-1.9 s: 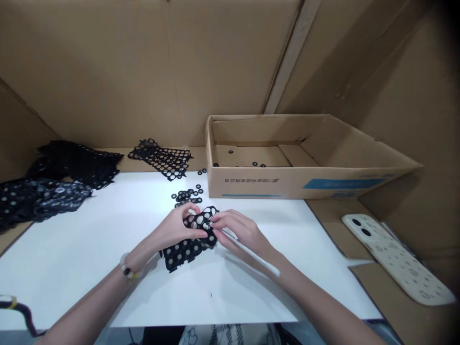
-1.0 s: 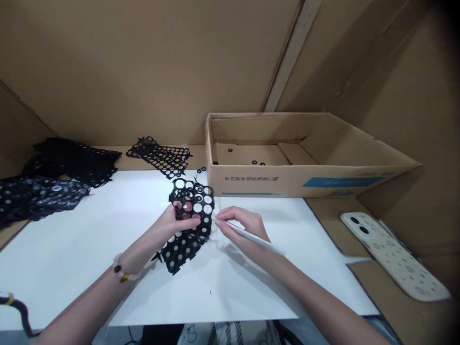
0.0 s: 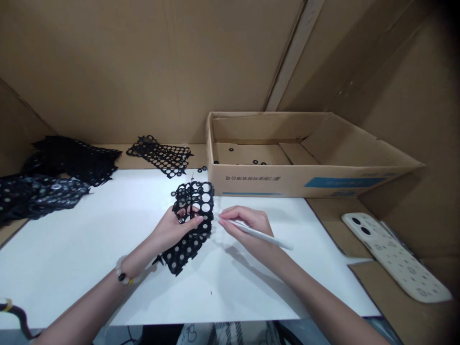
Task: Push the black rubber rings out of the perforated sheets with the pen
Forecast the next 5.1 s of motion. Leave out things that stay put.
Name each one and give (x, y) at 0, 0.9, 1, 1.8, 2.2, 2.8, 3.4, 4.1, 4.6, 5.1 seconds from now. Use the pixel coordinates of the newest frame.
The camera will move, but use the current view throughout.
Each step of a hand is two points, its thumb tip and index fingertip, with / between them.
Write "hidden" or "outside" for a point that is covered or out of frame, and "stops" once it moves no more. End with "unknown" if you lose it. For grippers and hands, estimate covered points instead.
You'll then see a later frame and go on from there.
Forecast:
black perforated rubber sheet: (190, 226) (191, 227) (191, 227) (197, 231) (198, 232) (197, 234) (193, 239) stops
white pen: (256, 233) (243, 238) (243, 240) (243, 236) (251, 221) (258, 232) (263, 226) (254, 232) (249, 238) (243, 240)
left hand: (202, 216)/(199, 216) (205, 216)/(200, 217) (204, 216)/(199, 214) (201, 216)/(200, 216) (179, 193)/(181, 202) (206, 227)/(201, 189) (202, 216)/(193, 214) (205, 218)/(195, 221) (205, 219)/(197, 225) (208, 218)/(202, 217)
right hand: (222, 221)/(222, 224) (218, 221)/(215, 226) (219, 220)/(215, 224) (216, 223)/(216, 226) (230, 206)/(229, 214) (223, 221)/(225, 224) (231, 208)/(231, 210) (221, 218)/(222, 222) (218, 221)/(217, 227) (218, 220)/(216, 223)

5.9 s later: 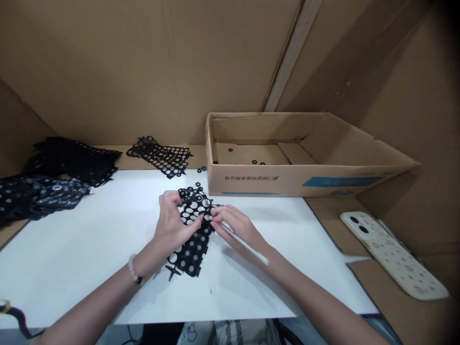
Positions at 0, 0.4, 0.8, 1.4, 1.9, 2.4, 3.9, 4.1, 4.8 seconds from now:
black perforated rubber sheet: (193, 236) (192, 238) (188, 234) (191, 237) (189, 233) (188, 234) (188, 230) (190, 231) (198, 223)
white pen: (241, 241) (241, 235) (244, 238) (245, 249) (260, 228) (252, 232) (250, 227) (250, 227) (256, 220)
left hand: (196, 213)/(186, 201) (195, 210)/(193, 221) (181, 194)/(177, 201) (210, 233)/(204, 229) (203, 215)/(195, 213) (204, 217)/(195, 217) (187, 201)/(182, 193) (185, 202)/(178, 202) (170, 190)/(171, 199)
right hand: (215, 222)/(215, 229) (216, 220)/(218, 227) (218, 220)/(221, 229) (213, 230)/(214, 236) (226, 213)/(228, 217) (219, 220)/(222, 225) (221, 211)/(224, 217) (221, 212)/(223, 218) (229, 205)/(230, 211)

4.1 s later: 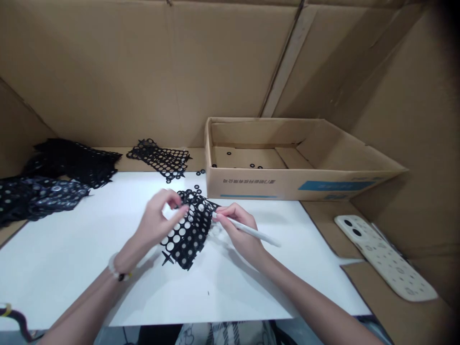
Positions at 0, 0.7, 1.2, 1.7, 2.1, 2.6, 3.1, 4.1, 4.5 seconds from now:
black perforated rubber sheet: (189, 232) (196, 225) (196, 227) (196, 227) (193, 229) (193, 229) (193, 229) (194, 229) (198, 231)
white pen: (247, 229) (254, 222) (252, 229) (253, 229) (246, 238) (248, 233) (248, 232) (239, 238) (241, 231)
left hand: (185, 203)/(177, 204) (170, 192)/(170, 201) (175, 192)/(175, 195) (200, 222)/(197, 219) (202, 220)/(195, 221) (203, 221)/(194, 221) (204, 221)/(194, 221) (204, 216)/(199, 216) (206, 221)/(207, 210)
right hand: (220, 214)/(221, 220) (227, 207)/(228, 213) (224, 212)/(225, 217) (222, 214)/(224, 217) (216, 223)/(218, 227) (217, 220)/(219, 224) (216, 219)/(219, 225) (214, 219)/(214, 225) (218, 214)/(219, 219)

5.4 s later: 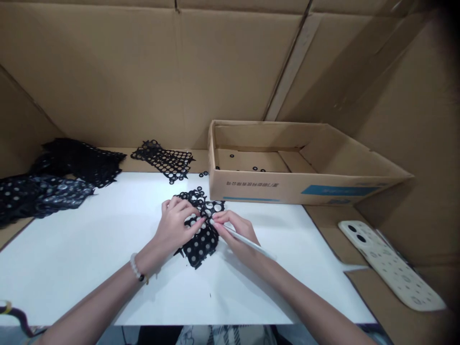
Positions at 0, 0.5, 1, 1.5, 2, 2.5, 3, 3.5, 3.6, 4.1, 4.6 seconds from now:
black perforated rubber sheet: (200, 234) (201, 224) (201, 226) (201, 225) (201, 226) (201, 226) (199, 231) (193, 231) stops
white pen: (244, 240) (255, 232) (255, 238) (257, 236) (255, 237) (256, 237) (248, 238) stops
left hand: (202, 218)/(199, 218) (178, 195)/(179, 205) (186, 208)/(189, 198) (146, 208)/(136, 206) (159, 204)/(163, 201) (181, 206)/(185, 195) (212, 231)/(205, 218) (204, 215)/(201, 211) (205, 217)/(199, 216) stops
right hand: (216, 224)/(217, 229) (227, 213)/(229, 221) (225, 220)/(226, 226) (227, 217)/(228, 222) (227, 218)/(227, 224) (227, 218)/(228, 224) (218, 226)/(220, 229) (224, 219)/(225, 223) (222, 221)/(223, 226) (221, 221)/(223, 226) (219, 223)/(220, 225)

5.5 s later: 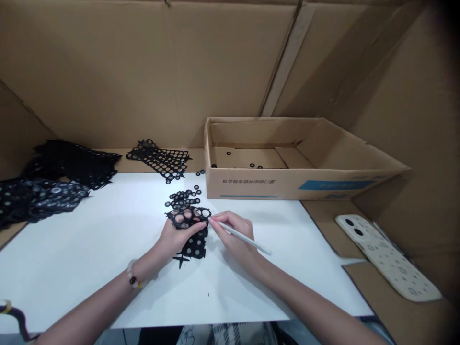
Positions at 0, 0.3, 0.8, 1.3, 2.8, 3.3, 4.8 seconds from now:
black perforated rubber sheet: (190, 231) (193, 231) (194, 229) (197, 233) (198, 228) (198, 228) (198, 222)
white pen: (241, 236) (242, 233) (247, 230) (246, 232) (247, 233) (250, 229) (244, 233)
left hand: (206, 220)/(199, 221) (209, 226)/(207, 219) (190, 212)/(179, 212) (196, 219)/(197, 227) (205, 224)/(199, 223) (206, 221)/(199, 223) (196, 212)/(182, 206)

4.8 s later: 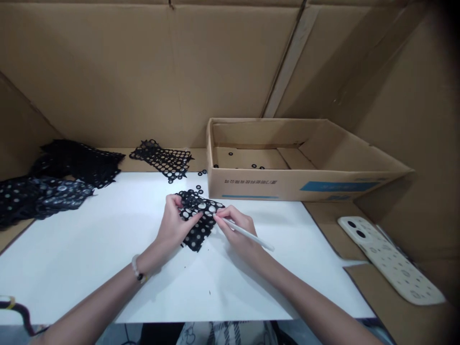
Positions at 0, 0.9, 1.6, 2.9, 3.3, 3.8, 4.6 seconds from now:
white pen: (244, 233) (250, 219) (246, 233) (248, 236) (248, 230) (245, 234) (246, 225)
left hand: (197, 212)/(184, 205) (167, 190)/(170, 195) (210, 229)/(208, 220) (206, 218)/(201, 218) (206, 220)/(202, 219) (206, 219)/(201, 218) (209, 226)/(207, 218)
right hand: (217, 217)/(219, 224) (225, 207)/(228, 215) (215, 223)/(217, 226) (218, 220)/(219, 226) (218, 220)/(220, 226) (217, 219)/(218, 226) (216, 217)/(218, 223)

